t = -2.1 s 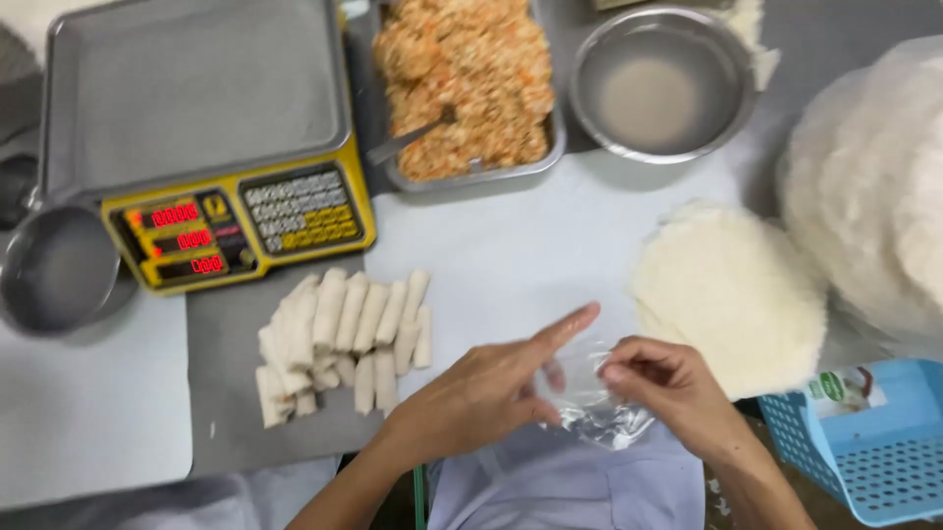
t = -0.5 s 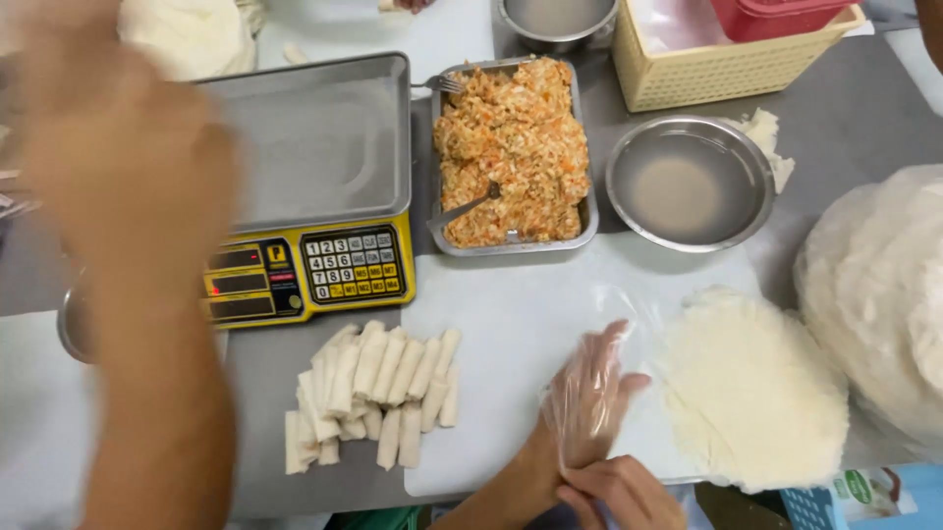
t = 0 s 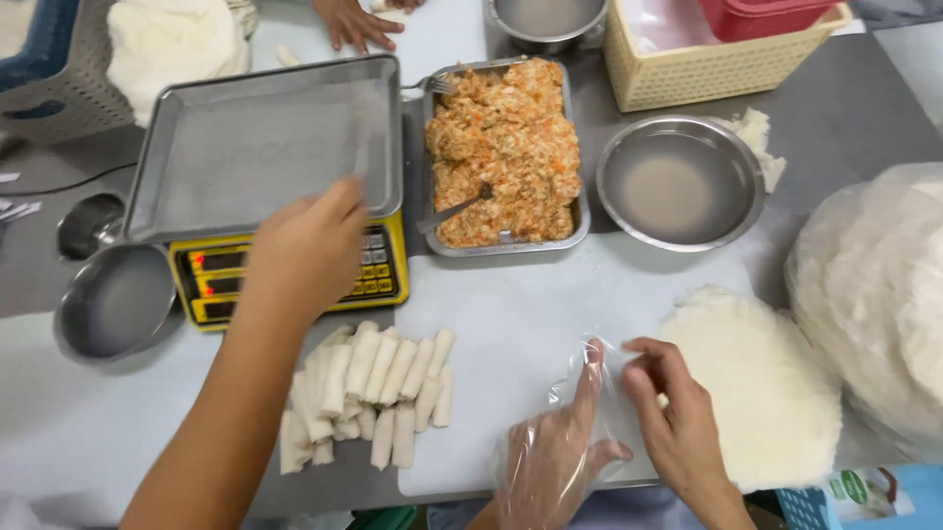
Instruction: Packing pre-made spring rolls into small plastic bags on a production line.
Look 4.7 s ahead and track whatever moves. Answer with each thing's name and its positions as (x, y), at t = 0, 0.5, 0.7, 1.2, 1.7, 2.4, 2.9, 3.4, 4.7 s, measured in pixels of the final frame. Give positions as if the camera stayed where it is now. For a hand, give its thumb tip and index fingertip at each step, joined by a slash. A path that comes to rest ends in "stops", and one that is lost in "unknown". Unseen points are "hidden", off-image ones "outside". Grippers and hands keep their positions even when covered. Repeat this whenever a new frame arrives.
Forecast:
clear plastic bag: (567, 427) (576, 395) (573, 397) (571, 386) stops
bunch of three spring rolls: hidden hidden hidden (301, 364) (277, 362) (598, 385) (609, 375) (617, 384) (632, 395)
left hand: (345, 224)/(340, 230) (373, 410)/(332, 367) (357, 401)/(331, 349) (298, 383)/(298, 324) (289, 385)/(259, 334) (579, 394)/(582, 347) (619, 423)/(590, 344) (414, 372)/(390, 348) (604, 380)/(617, 351)
right hand: (638, 369)/(631, 352) (598, 321)/(599, 319) (600, 325)/(600, 311) (506, 330)/(495, 308) (374, 338)/(356, 317) (621, 398)/(615, 360) (612, 379)/(622, 353) (654, 344)/(619, 347) (637, 390)/(618, 341)

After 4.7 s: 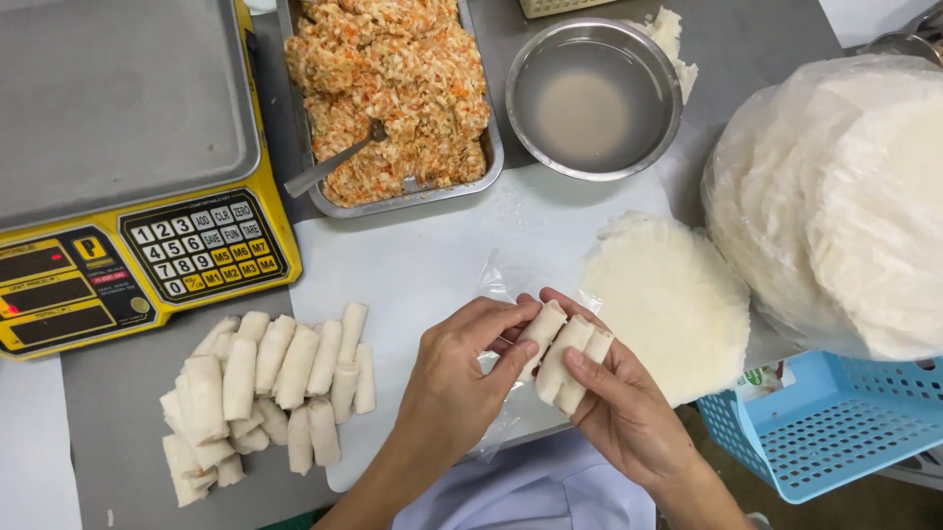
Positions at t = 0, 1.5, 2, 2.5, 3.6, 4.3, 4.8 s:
bunch of three spring rolls: (563, 353) (618, 235) (597, 217) (590, 190) (589, 78) (464, 279) (462, 398)
left hand: (533, 343)/(543, 307) (616, 249)/(605, 168) (584, 232)/(581, 172) (583, 201)/(583, 148) (555, 75)/(619, 93) (448, 319)/(434, 225) (463, 425)/(457, 361)

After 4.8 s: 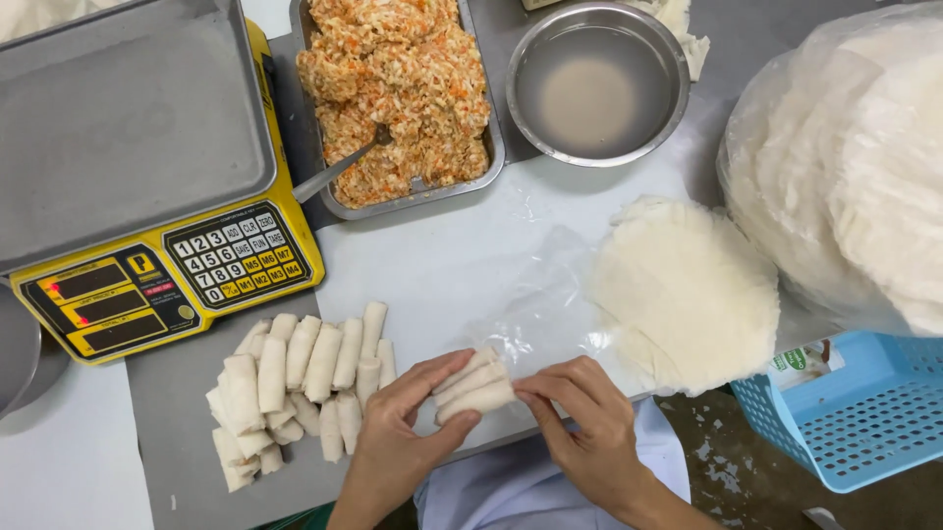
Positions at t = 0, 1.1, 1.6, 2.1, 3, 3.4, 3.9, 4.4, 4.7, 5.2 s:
clear plastic bag: (533, 317) (616, 332) (570, 304) (535, 346) (492, 390) (492, 389) (490, 376) (457, 402) stops
bunch of three spring rolls: (473, 387) (574, 334) (599, 307) (567, 306) (527, 351) (536, 348) (529, 356) (510, 352) (510, 352) hidden
bunch of three spring rolls: hidden hidden hidden hidden hidden hidden hidden (242, 381) (191, 399) (485, 342)
left hand: (475, 413)/(467, 352) (590, 360)/(590, 295) (588, 336)/(584, 281) (339, 359)/(311, 350) (539, 382)/(504, 322) (519, 401)/(508, 326) (428, 499)/(448, 457) (271, 416)/(227, 358) (191, 423)/(176, 360) (460, 366)/(427, 291)
right hand: (526, 388)/(520, 386) (522, 384)/(518, 372) (594, 387)/(559, 355) (590, 370)/(574, 306) (490, 510)/(530, 510) (544, 305)/(534, 301) (515, 279)/(511, 259) (325, 390)/(294, 384) (323, 346)/(307, 326) (516, 341)/(491, 301)

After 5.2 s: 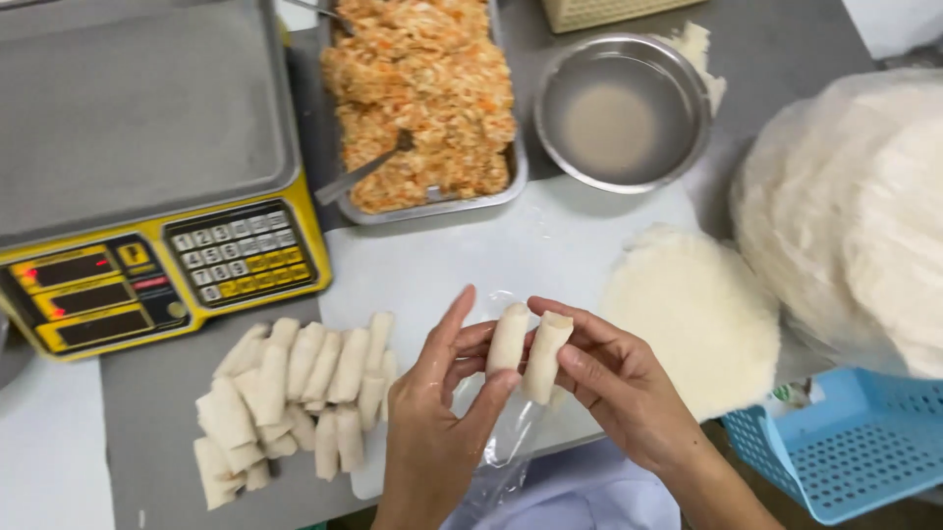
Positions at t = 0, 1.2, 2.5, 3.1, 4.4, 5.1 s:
bunch of three spring rolls: (528, 350) (591, 350) (564, 372) (590, 342) (594, 120) (610, 79)
left hand: (506, 374)/(473, 294) (562, 405)/(533, 337) (555, 381)/(538, 340) (602, 383)/(563, 304) (612, 116)/(602, 109) (586, 72)/(618, 85)
right hand: (560, 351)/(528, 309) (641, 313)/(586, 316) (571, 365)/(532, 322) (643, 319)/(577, 294) (655, 290)/(682, 240) (611, 373)/(643, 318)

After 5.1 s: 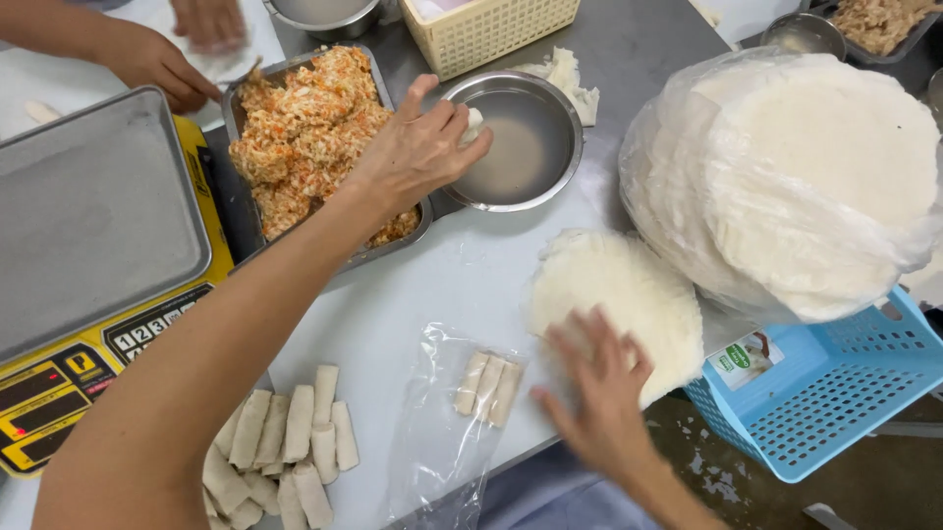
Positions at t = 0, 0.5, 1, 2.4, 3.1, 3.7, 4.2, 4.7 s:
clear plastic bag: (454, 424) (441, 419) (432, 417) (448, 421) (458, 428) (451, 428) (440, 433) (446, 430)
bunch of three spring rolls: (470, 125) (312, 356) outside (444, 410) (440, 402) (440, 384) stops
left hand: (447, 124)/(477, 130) (337, 379)/(234, 329) outside (441, 499)/(430, 480) (425, 522)/(428, 505) (389, 504)/(394, 480) outside (440, 480)/(444, 425)
right hand: (533, 390)/(551, 332) outside/(434, 528) outside (492, 441)/(479, 383) (438, 428)/(436, 399) (460, 477)/(416, 434) (449, 517)/(435, 519) (478, 494)/(469, 451)

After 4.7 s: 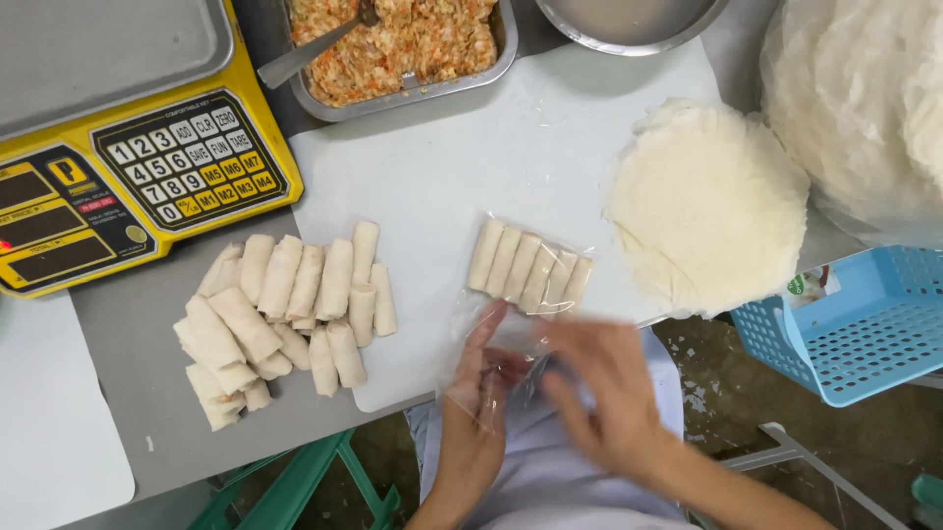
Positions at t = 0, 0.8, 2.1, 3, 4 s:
clear plastic bag: (513, 312) (507, 314) (469, 345) stops
bunch of three spring rolls: (557, 281) (552, 282) (379, 368) stops
bunch of three spring rolls: (504, 261) (499, 257) (279, 361) stops
handful of spring rolls: hidden hidden hidden (170, 369) (112, 435)
handful of spring rolls: hidden hidden hidden (302, 309) (318, 225)
left hand: (498, 364)/(501, 308) (514, 366)/(489, 313) (335, 407)/(304, 342) (184, 367)/(178, 326) (105, 407)/(112, 373)
right hand: (545, 382)/(538, 338) (562, 293)/(564, 227) (362, 316)/(300, 272) (330, 341)/(272, 303) (299, 232)/(295, 228)

